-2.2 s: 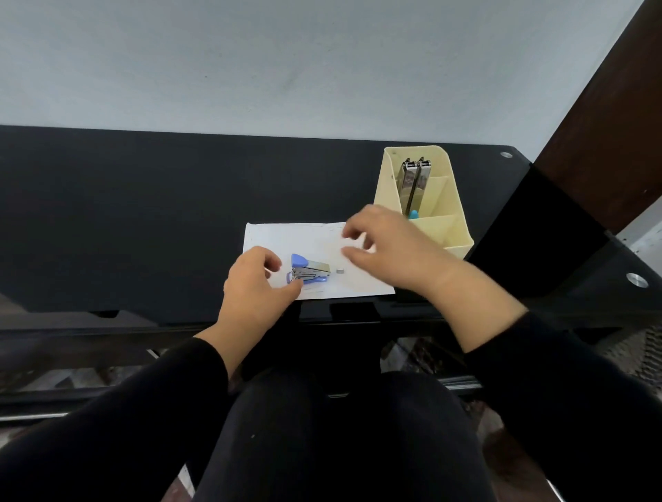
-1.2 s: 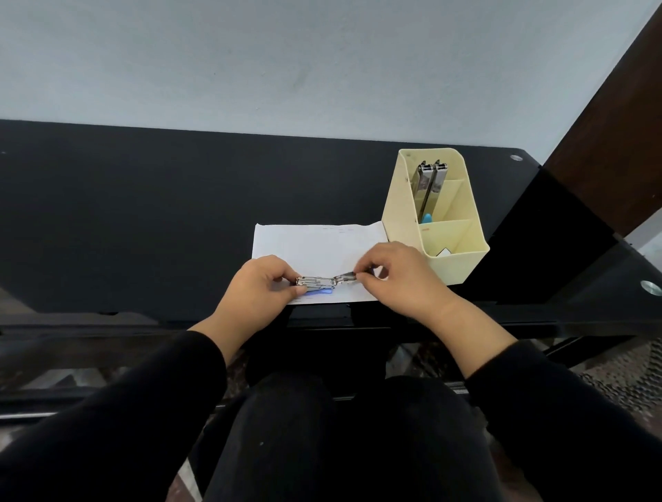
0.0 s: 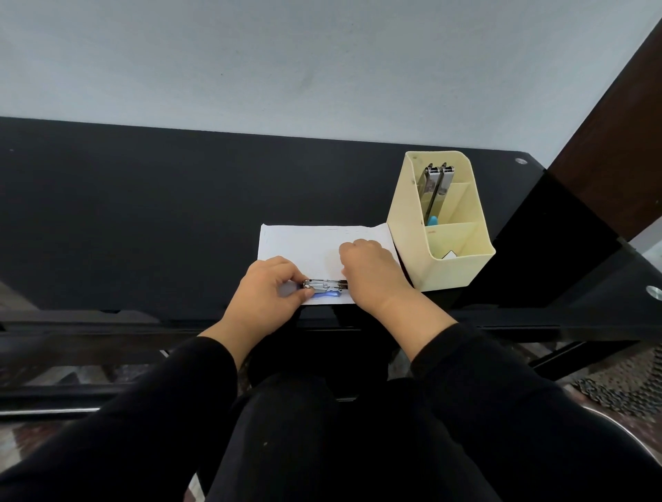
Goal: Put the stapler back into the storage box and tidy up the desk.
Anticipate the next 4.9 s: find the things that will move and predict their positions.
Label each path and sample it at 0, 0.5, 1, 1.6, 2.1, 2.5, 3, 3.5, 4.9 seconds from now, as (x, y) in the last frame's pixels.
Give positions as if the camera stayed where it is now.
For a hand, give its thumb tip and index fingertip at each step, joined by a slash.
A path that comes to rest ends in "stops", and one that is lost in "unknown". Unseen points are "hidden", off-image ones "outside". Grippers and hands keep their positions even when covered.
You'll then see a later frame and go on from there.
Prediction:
small strip of staples: hidden (337, 262) (315, 282) (314, 283) hidden hidden hidden hidden hidden
right hand: (349, 263)/(345, 260) (340, 257)/(333, 257) (316, 286)/(314, 279) (316, 288)/(314, 281) (314, 287)/(310, 263) (346, 288)/(343, 278) (337, 280)/(322, 266) (324, 281)/(307, 269) (331, 281)/(313, 271)

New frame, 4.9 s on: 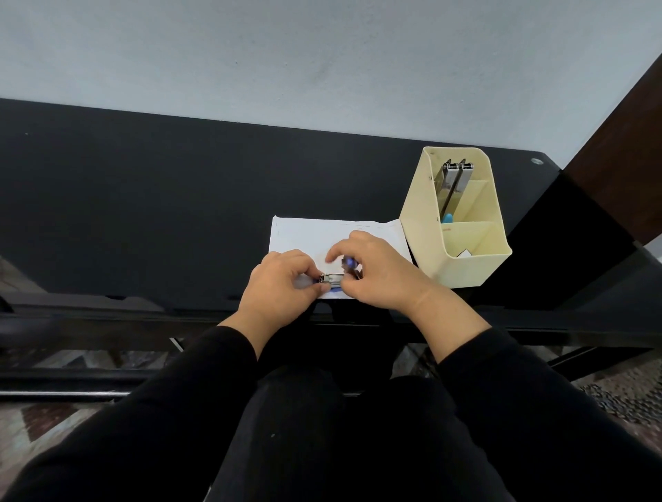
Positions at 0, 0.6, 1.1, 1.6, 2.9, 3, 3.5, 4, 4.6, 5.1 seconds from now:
small blue stapler: (338, 277) (330, 274) (342, 262) (366, 259) (365, 262) (360, 264) (346, 273) (346, 278) (349, 282) (356, 279)
white paper sheet: (337, 255) (337, 255) (337, 255) (338, 257) (338, 186) (336, 187) (328, 196) (330, 200) (341, 203) (341, 200)
left hand: (328, 282)/(319, 284) (331, 282)/(319, 282) (336, 283)/(324, 263) (298, 261)/(269, 260) (320, 239)/(299, 221) (317, 242)/(296, 222) (311, 250)/(294, 233) (311, 251)/(293, 234) (319, 254)/(304, 236) (319, 251)/(302, 233)
right hand: (343, 276)/(325, 265) (337, 275)/(324, 268) (342, 271)/(354, 268) (366, 266)/(374, 268) (353, 272)/(359, 267) (347, 274)/(354, 267) (330, 260)/(338, 268) (351, 255)/(332, 265) (345, 261)/(338, 265) (365, 257)/(343, 263)

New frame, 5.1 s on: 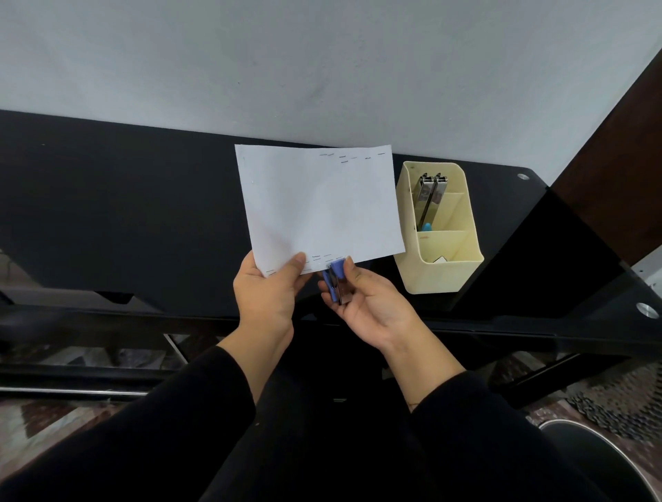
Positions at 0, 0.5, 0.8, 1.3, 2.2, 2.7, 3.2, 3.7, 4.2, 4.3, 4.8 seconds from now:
small blue stapler: (335, 281) (345, 279) (347, 277) (347, 278) (352, 280) (366, 285) (418, 239) (486, 189) (457, 195) (455, 195) (449, 195)
white paper sheet: (323, 208) (320, 207) (321, 208) (324, 208) (316, 208) (305, 213) (329, 264) (318, 257) stops
left hand: (302, 254)/(286, 237) (299, 253)/(282, 237) (301, 254)/(284, 237) (303, 256)/(287, 239) (298, 254)/(282, 240) (290, 257)/(270, 245) (291, 283)/(263, 259) (339, 270)/(319, 240) (341, 282)/(318, 244) stops
right hand: (343, 260)/(324, 266) (352, 255)/(330, 262) (347, 260)/(334, 266) (344, 260)/(336, 266) (351, 258)/(337, 264) (363, 267)/(348, 275) (407, 250)/(407, 234) (462, 213)/(467, 179) (451, 209)/(442, 186) (447, 212)/(446, 197) (437, 216)/(437, 194)

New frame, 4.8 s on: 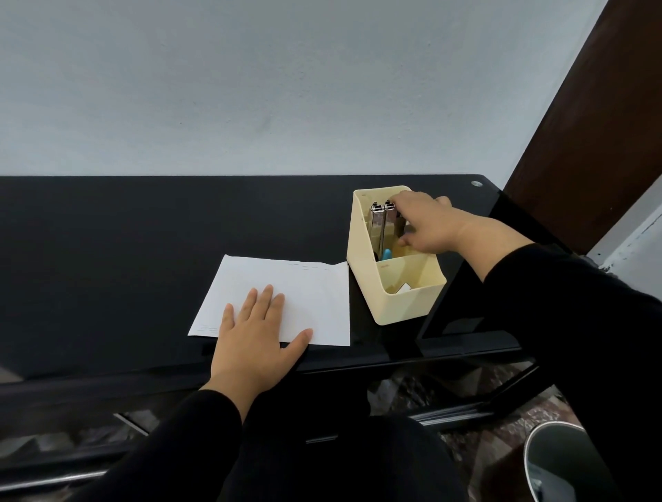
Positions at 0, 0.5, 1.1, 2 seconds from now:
small blue stapler: (400, 223) (403, 208) stops
white paper sheet: (278, 300) (278, 300) (277, 276) (280, 214)
cream plastic storage box: (393, 257) (389, 255) (379, 239) (354, 183)
left hand: (305, 324)/(278, 284) (305, 324)/(280, 285) (311, 295)/(281, 263) (306, 227)/(284, 207)
right hand: (396, 240)/(391, 218) (359, 266)/(376, 209) (351, 254)/(356, 206) (332, 192)/(336, 157)

